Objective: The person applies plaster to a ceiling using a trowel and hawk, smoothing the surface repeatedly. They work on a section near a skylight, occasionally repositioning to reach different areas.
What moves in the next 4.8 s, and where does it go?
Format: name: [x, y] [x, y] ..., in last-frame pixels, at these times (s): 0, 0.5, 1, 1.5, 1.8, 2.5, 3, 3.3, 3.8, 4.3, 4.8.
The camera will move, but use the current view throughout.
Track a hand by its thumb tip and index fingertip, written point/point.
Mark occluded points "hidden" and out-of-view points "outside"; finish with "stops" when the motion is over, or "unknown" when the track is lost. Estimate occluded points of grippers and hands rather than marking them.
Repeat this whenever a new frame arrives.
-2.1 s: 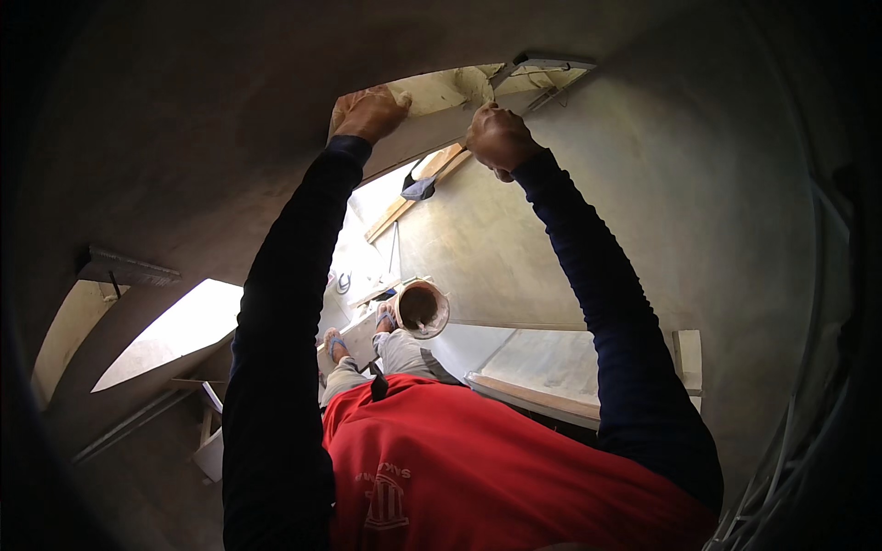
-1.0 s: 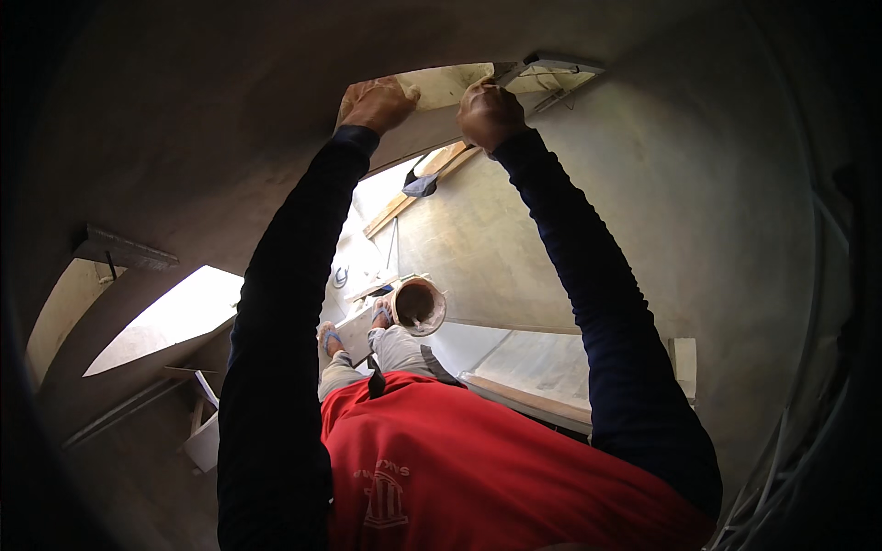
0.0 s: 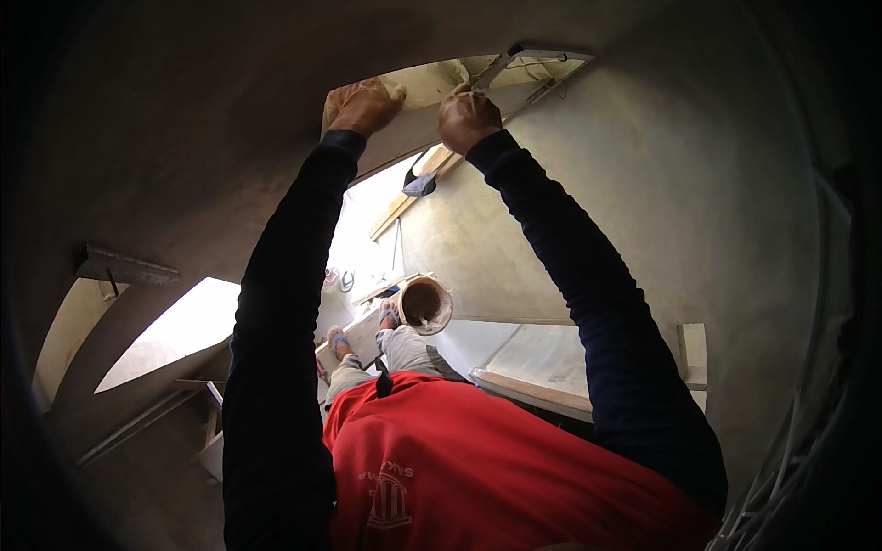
pointed plastering trowel: [464, 88] [469, 96] [488, 152] [481, 109] [474, 95] [484, 126] [501, 272] [483, 284] [482, 313] [399, 346] [413, 385]
left hand: [408, 89]/[378, 92] [402, 90]/[372, 88] [397, 92]/[356, 69] [402, 95]/[358, 77] [404, 94]/[360, 79] [402, 94]/[359, 83] [394, 90]/[349, 74] [375, 93]/[326, 63] [343, 81]/[315, 61] [333, 80]/[316, 45] [313, 90]/[302, 51]
right hand: [451, 112]/[464, 93] [456, 128]/[470, 109] [473, 184]/[486, 180] [466, 139]/[480, 121] [465, 127]/[478, 112] [479, 171]/[491, 152] [486, 292]/[487, 287] [477, 296]/[470, 292] [481, 317]/[473, 318] [393, 349]/[392, 356] [402, 392]/[405, 387]

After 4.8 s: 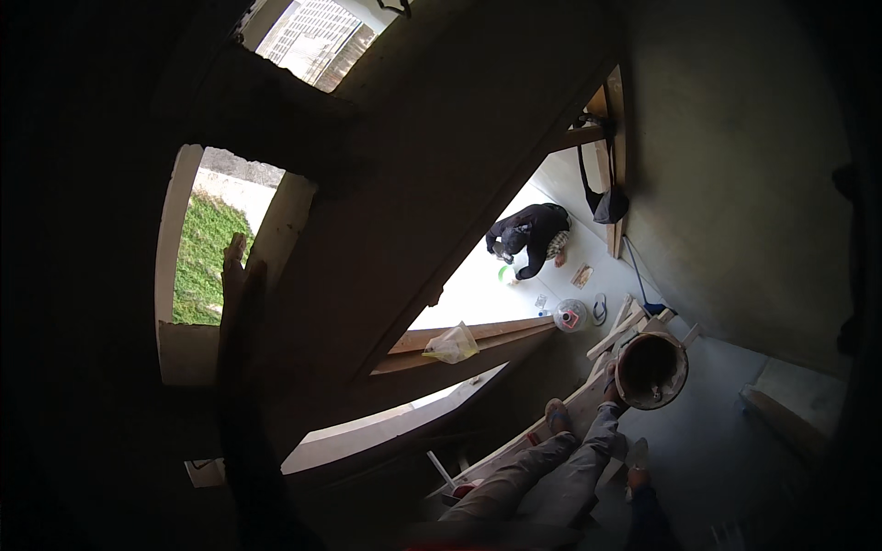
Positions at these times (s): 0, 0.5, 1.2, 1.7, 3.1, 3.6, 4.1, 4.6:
pointed plastering trowel: [637, 463] [637, 387] [252, 298] [242, 300] [232, 261] [227, 253] [249, 262] [251, 256]
left hand: [265, 272]/[240, 236] [279, 254]/[269, 231] [268, 218]/[272, 202] [296, 185]/[307, 176] [283, 192]/[295, 169] [286, 206]/[293, 182] [299, 203]/[306, 182] [296, 214]/[309, 191]
right hand: [621, 472]/[627, 464] [645, 448]/[647, 427] [271, 373]/[319, 292] [250, 327]/[288, 293] [216, 289]/[260, 239] [212, 279]/[258, 235] [220, 281]/[273, 250] [218, 270]/[272, 247]

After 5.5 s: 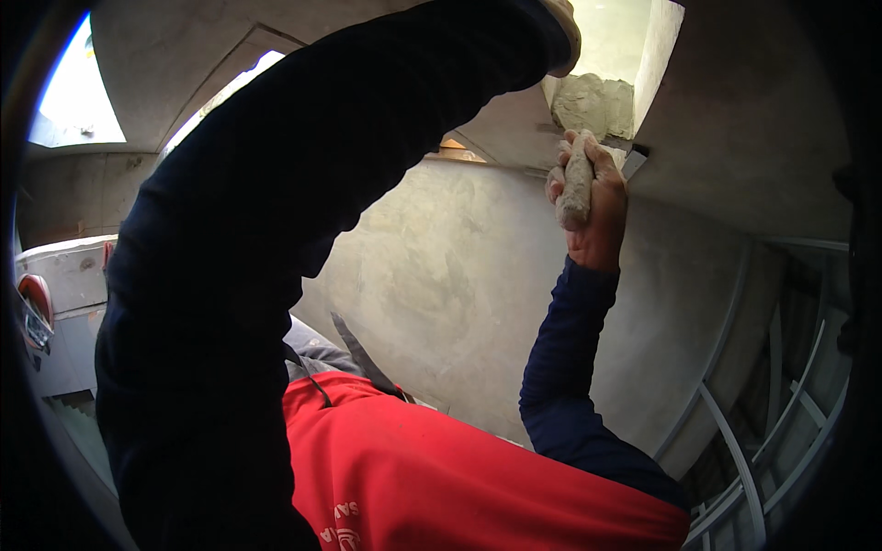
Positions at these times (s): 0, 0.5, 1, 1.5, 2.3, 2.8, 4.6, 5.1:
pointed plastering trowel: [582, 134] [588, 134] [582, 143] [588, 145] [593, 145] [600, 145] [579, 131] [598, 169]
right hand: [596, 138]/[571, 135] [598, 138]/[572, 134] [591, 149]/[567, 145] [598, 154]/[571, 149] [604, 154]/[580, 147] [608, 149]/[585, 145] [586, 132]/[565, 134] [594, 176]/[580, 178]

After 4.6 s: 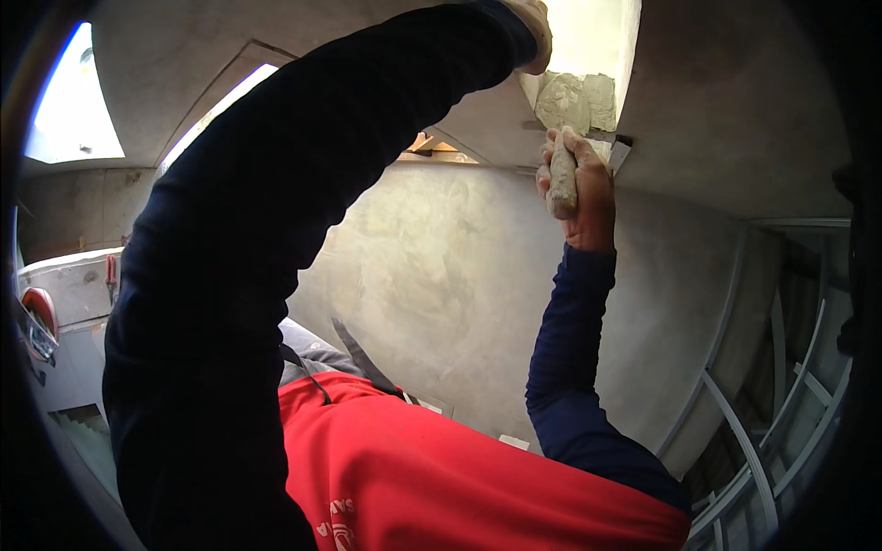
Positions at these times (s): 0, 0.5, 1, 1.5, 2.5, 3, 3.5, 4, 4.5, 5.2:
pointed plastering trowel: [564, 131] [584, 166] [568, 154] [581, 183] [581, 203] [576, 174] [559, 239] [526, 284] [506, 285] [494, 288]
left hand: [520, 50]/[514, 39] [529, 54]/[520, 44] [522, 58]/[512, 49] [520, 58]/[511, 40] [514, 58]/[516, 15] [517, 60]/[511, 49] [556, 91]/[577, 70] [563, 92]/[559, 74] [569, 89]/[563, 73] [575, 94]/[574, 71]
right hand: [571, 131]/[551, 135] [581, 173]/[568, 175] [558, 163]/[553, 167] [574, 184]/[565, 189] [570, 210]/[559, 213] [573, 175]/[559, 183] [554, 263]/[536, 255] [519, 304]/[506, 301] [500, 303]/[487, 301] [484, 307]/[475, 305]

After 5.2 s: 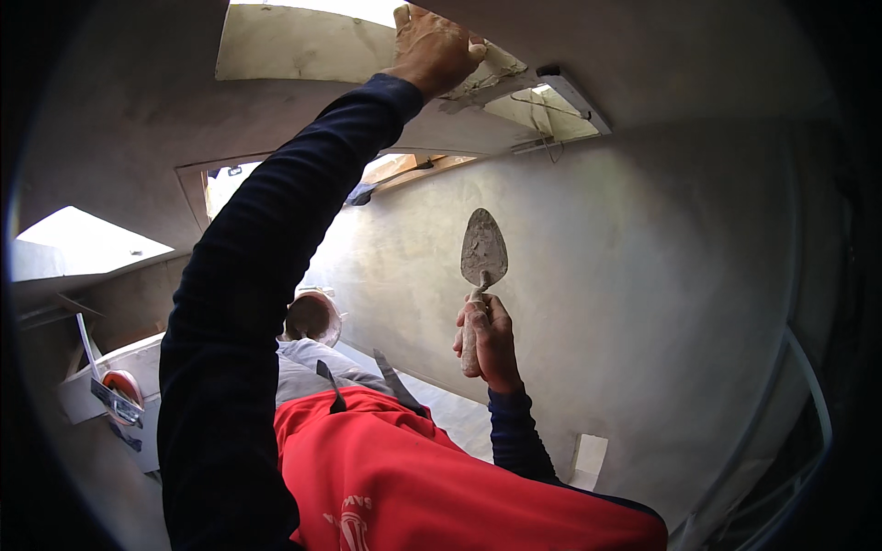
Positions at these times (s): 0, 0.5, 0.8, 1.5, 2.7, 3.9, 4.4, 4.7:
pointed plastering trowel: [482, 282] [480, 286] [476, 289] [474, 189] [510, 132] [513, 139] [504, 111] [516, 146]
left hand: [482, 48]/[472, 25] [446, 112]/[435, 102] [384, 200]/[378, 189] [368, 36]/[357, 17] [432, 59]/[410, 64] [428, 62]/[417, 47] [424, 57]/[412, 26] [420, 56]/[411, 25]
right hand: [472, 305]/[468, 304] [468, 307]/[463, 309] [465, 309]/[461, 311] [444, 219]/[446, 215] [498, 135]/[491, 143] [502, 142]/[493, 152] [496, 110]/[489, 120] [505, 147]/[497, 158]

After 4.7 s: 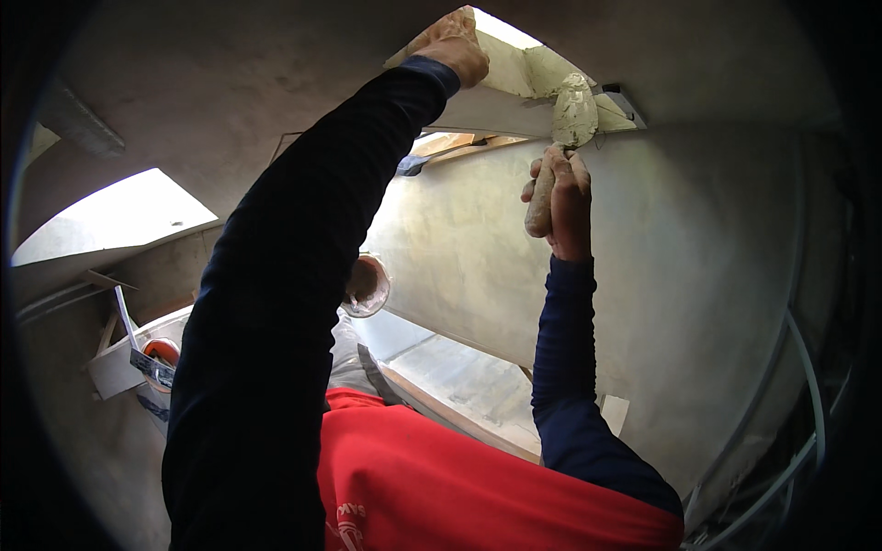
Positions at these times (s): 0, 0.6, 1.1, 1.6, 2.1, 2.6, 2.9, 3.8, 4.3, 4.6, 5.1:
pointed plastering trowel: [565, 146] [562, 128] [559, 130] [567, 136] [563, 139] [562, 161] [551, 127] [543, 115] [539, 110] [539, 113] [540, 118]
right hand: [554, 147]/[546, 156] [553, 128]/[542, 137] [553, 135]/[539, 141] [564, 147]/[546, 147] [566, 146]/[547, 149] [553, 167]/[543, 178] [542, 128]/[536, 143] [526, 135]/[532, 131] [519, 137]/[526, 123] [515, 157]/[523, 127] [519, 140]/[526, 133]

